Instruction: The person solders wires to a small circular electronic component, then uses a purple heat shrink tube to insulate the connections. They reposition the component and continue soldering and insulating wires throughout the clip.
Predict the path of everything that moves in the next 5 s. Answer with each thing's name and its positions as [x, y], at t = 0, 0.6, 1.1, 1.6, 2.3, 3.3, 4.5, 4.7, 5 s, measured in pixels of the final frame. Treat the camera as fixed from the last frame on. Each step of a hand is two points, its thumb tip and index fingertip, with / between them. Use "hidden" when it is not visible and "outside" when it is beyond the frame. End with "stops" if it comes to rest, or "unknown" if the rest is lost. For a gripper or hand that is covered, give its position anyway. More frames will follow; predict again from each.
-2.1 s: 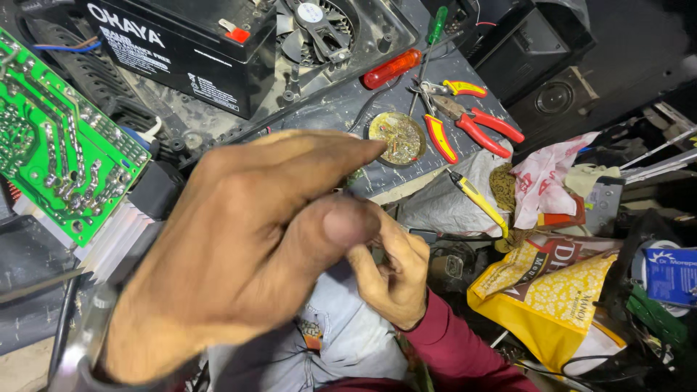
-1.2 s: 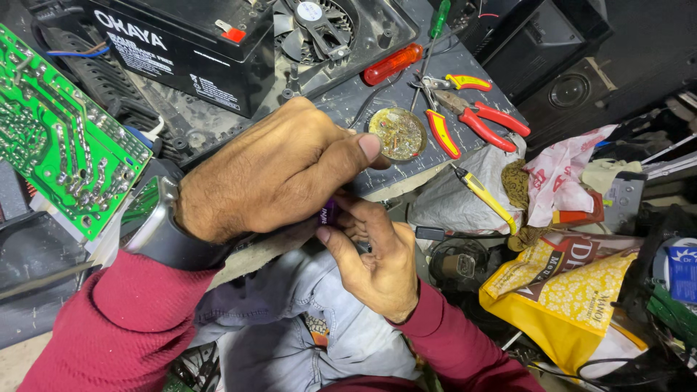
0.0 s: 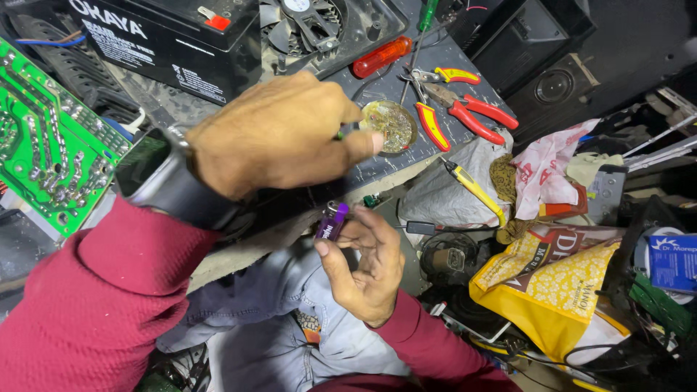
purple lighter: [331, 222] [353, 252] [341, 241] [337, 237] [333, 235] [330, 235] [336, 228] stops
left hand: [369, 147]/[329, 148] [391, 171]/[348, 162] [394, 195]/[368, 197] [402, 167]/[366, 193] [385, 188]/[362, 178] [383, 168]/[355, 184] [378, 174]/[372, 177] [376, 181]/[376, 173] [374, 175]/[373, 174]
right hand: [322, 244]/[360, 207] [351, 260]/[353, 238] [363, 213]/[324, 233] [349, 208]/[326, 234] [347, 209]/[326, 236] [345, 214]/[319, 235] [352, 201]/[330, 229] [347, 209]/[326, 223] [345, 210]/[322, 225]

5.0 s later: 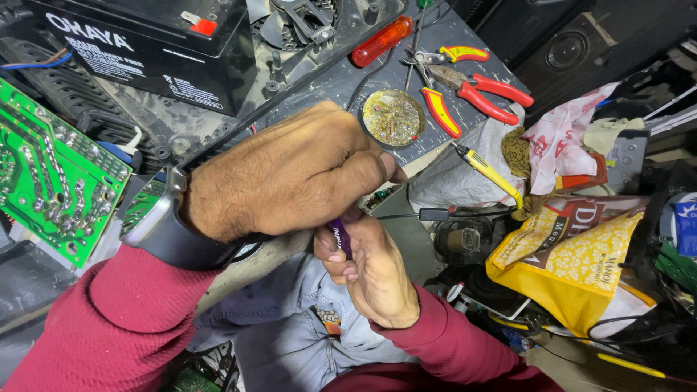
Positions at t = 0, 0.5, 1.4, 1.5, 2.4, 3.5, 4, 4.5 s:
purple lighter: [341, 235] [342, 236] [338, 238] [338, 238] [445, 219] [446, 85] stops
motor stator with round green circuit board: hidden hidden hidden hidden [339, 173] [352, 180] [351, 179] [340, 179]
left hand: [381, 181]/[380, 177] [380, 186]/[367, 181] [384, 166]/[353, 183] [385, 165]/[354, 182] [275, 175]/[263, 165] [314, 226]/[305, 223] [311, 224]/[302, 222] [308, 222]/[299, 220]
right hand: [353, 213]/[330, 230] [359, 208]/[335, 242] [349, 214]/[332, 255] [350, 213]/[332, 254] [452, 233]/[439, 208] [367, 164]/[354, 158] [371, 177]/[357, 165] [356, 186]/[351, 176]

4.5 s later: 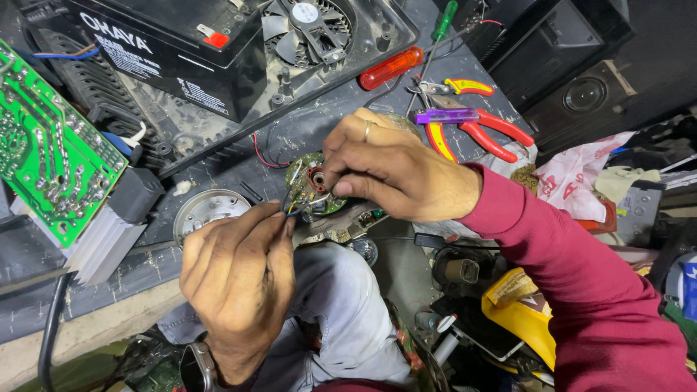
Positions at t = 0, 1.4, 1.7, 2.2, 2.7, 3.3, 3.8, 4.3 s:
motor stator with round green circuit board: [314, 183] [298, 178] [301, 174] [301, 174] [300, 173] [298, 174] [311, 174] [313, 169]
left hand: [288, 221]/[277, 217] [277, 220]/[277, 208] [284, 220]/[285, 212] [278, 224]/[276, 206] [277, 224]/[275, 206] [280, 220]/[274, 207] [289, 221]/[280, 201] [288, 221]/[284, 210]
right hand: [338, 194]/[335, 184] [329, 207]/[317, 195] [335, 204]/[320, 194] [329, 216]/[315, 190] [334, 208]/[311, 192] [311, 219]/[296, 202] [334, 213]/[336, 174] [345, 194]/[343, 167]

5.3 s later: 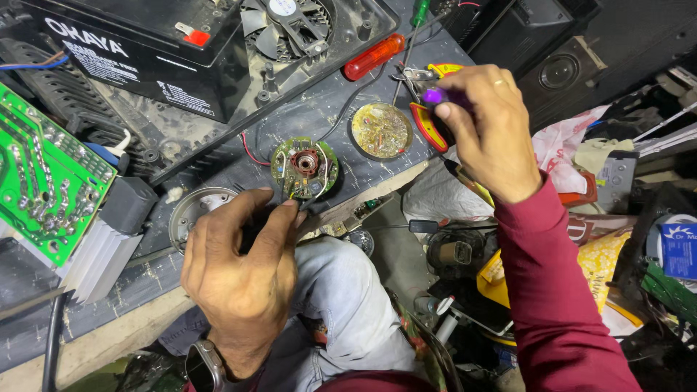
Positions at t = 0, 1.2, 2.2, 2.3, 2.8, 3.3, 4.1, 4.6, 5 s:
purple lighter: [439, 97] [327, 244] hidden hidden [301, 236] [297, 239] [300, 237] [308, 239] [316, 240]
left hand: [293, 222]/[288, 206] [293, 235]/[286, 208] [401, 223]/[364, 223] [391, 219]/[358, 218] [388, 204]/[357, 207] [393, 195]/[362, 207] [393, 200]/[364, 206] [394, 197]/[361, 210] [404, 194]/[369, 206]
right hand: [443, 107]/[449, 91] [342, 231]/[310, 242] [315, 225]/[318, 199] [293, 244]/[301, 222] [300, 241]/[301, 223] [306, 254]/[296, 227] [306, 259]/[297, 231] [311, 238]/[298, 225] [321, 226]/[309, 234]

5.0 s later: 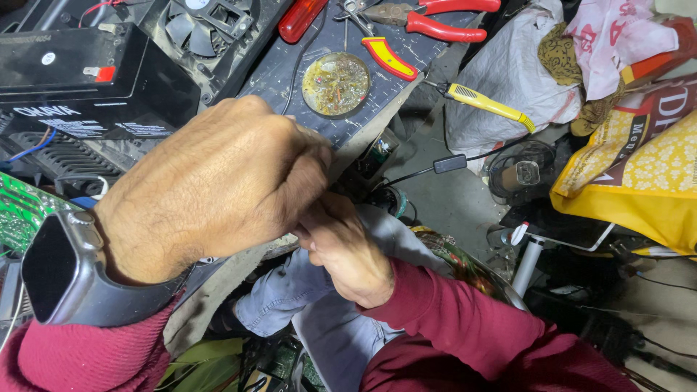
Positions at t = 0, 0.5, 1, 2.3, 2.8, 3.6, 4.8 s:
left hand: [317, 165]/[296, 188] [307, 169]/[283, 194] [302, 171]/[282, 199] [315, 166]/[267, 195] [316, 167]/[268, 199] [315, 163]/[274, 201] [312, 170]/[274, 204]
right hand: [300, 212]/[293, 222] [303, 208]/[290, 223] [306, 194]/[301, 215] [283, 222]/[302, 202] [282, 222]/[299, 200] [285, 226]/[299, 211] [290, 224]/[300, 204]

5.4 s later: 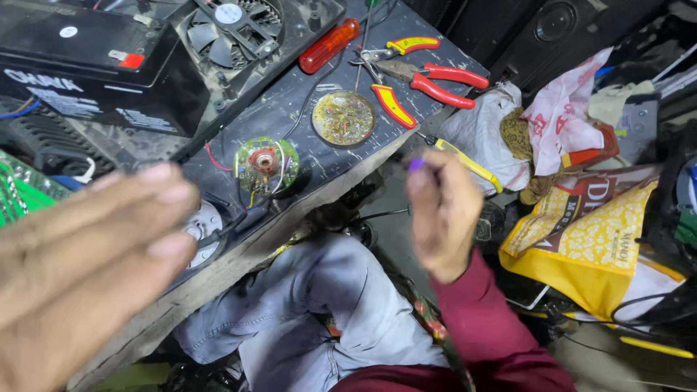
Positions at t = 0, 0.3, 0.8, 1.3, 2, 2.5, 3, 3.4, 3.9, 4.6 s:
purple lighter: [416, 167] [374, 52] [359, 79] stops
motor stator with round green circuit board: [266, 164] [266, 164] [266, 164] [262, 174] [273, 197] [242, 179] [253, 175] [241, 185] [265, 225] [248, 223]
round metal motor end cap: [200, 232] [200, 232] [200, 232] [200, 232] [200, 232] [187, 230] [173, 244] [196, 244] [207, 255] [192, 281]
grey motor cable with black sleeve: [212, 237] [212, 237] [212, 237] [212, 237] [212, 237] [203, 236] [202, 252] [207, 247] [223, 264] [216, 284]
left hand: [166, 320]/[191, 230] [153, 352]/[179, 312] [217, 273]/[204, 251] [245, 227]/[217, 205] [147, 312]/[108, 305] [157, 279]/[129, 256] [167, 287]/[136, 284] [155, 309]/[140, 278] [163, 312]/[129, 269] [201, 332]/[117, 277]
right hand: [410, 172]/[409, 163] [359, 62]/[371, 37] [295, 206]/[337, 138] [270, 209]/[302, 124] [278, 223]/[300, 160] [234, 193]/[255, 141] [245, 191]/[270, 137] [236, 204]/[250, 151] [267, 241]/[286, 183] [240, 250]/[285, 160]

